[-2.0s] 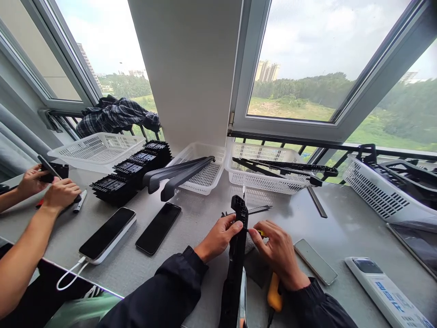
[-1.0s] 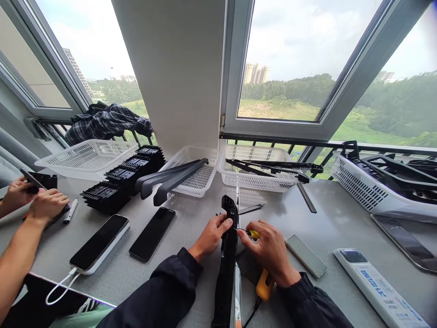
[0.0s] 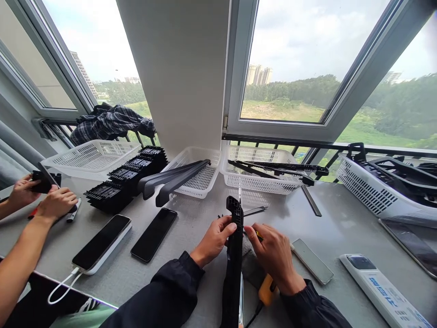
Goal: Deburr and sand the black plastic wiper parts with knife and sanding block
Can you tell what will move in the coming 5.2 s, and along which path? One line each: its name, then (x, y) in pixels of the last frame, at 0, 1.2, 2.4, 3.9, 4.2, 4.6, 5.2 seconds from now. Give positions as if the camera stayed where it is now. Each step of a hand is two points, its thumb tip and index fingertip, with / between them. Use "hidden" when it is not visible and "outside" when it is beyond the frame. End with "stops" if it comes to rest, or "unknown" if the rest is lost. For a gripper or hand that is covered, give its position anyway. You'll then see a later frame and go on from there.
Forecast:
long black plastic wiper part: (234, 264) (239, 263) (239, 268) (228, 273) (219, 282) (215, 291) (228, 263)
yellow-handled knife: (259, 236) hidden (259, 232) (251, 236) (246, 236) hidden hidden
left hand: (240, 223)/(240, 227) (241, 224)/(241, 227) (242, 225)/(238, 232) (231, 222)/(235, 226) (228, 220)/(227, 220) (229, 238)/(228, 237) (228, 236)/(234, 234)
right hand: (245, 227)/(253, 241) (245, 224)/(255, 241) (244, 224)/(253, 238) (234, 231)/(244, 238) (230, 233)/(240, 236) (230, 230)/(238, 233) (225, 224)/(229, 233)

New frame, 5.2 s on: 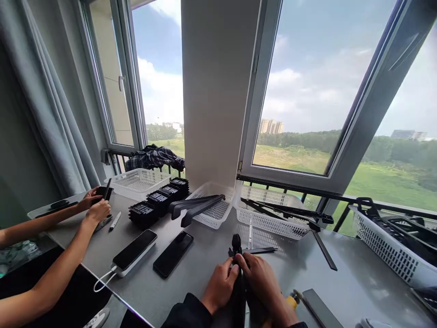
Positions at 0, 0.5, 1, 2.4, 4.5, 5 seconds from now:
long black plastic wiper part: (238, 296) (245, 284) (246, 297) (250, 312) (262, 297) (269, 285)
yellow-handled knife: hidden hidden (261, 259) hidden (274, 273) (276, 282)
left hand: (240, 263)/(246, 266) (259, 305)/(256, 267) (251, 278)/(253, 270) (255, 306)/(255, 272) unknown
right hand: (238, 254)/(241, 267) (246, 251)/(249, 261) (249, 253)/(253, 255) (247, 259)/(255, 255) (258, 265)/(263, 242) (260, 276)/(264, 256)

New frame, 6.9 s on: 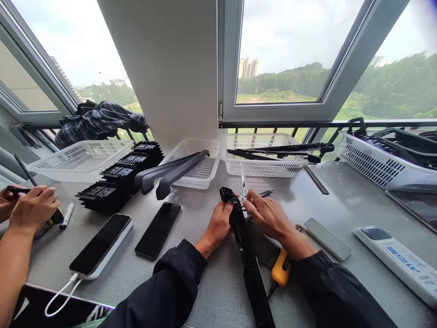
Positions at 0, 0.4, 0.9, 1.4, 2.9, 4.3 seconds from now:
long black plastic wiper part: (249, 257) (248, 256) (241, 256) (237, 259) stops
left hand: (235, 198)/(240, 198) (236, 198)/(241, 199) (234, 198)/(240, 200) (241, 203)/(245, 210) (241, 204)/(246, 208) (243, 205)/(249, 211)
right hand: (244, 202)/(247, 206) (243, 202)/(247, 207) (242, 205)/(247, 210) (245, 199)/(251, 210) (243, 200)/(253, 213) (249, 195)/(257, 211)

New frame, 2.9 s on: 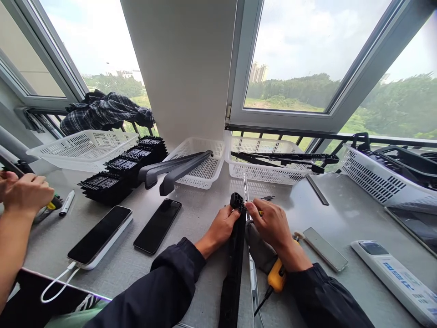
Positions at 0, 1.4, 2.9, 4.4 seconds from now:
left hand: (243, 207)/(248, 211) (246, 208)/(251, 214) (246, 213)/(245, 197) (250, 212)/(247, 206)

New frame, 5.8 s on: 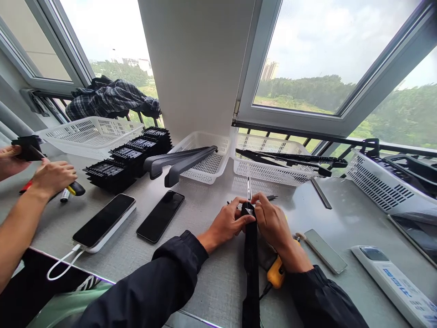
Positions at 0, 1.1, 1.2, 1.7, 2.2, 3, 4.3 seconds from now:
right hand: (256, 205)/(250, 205) (257, 207)/(255, 212) stops

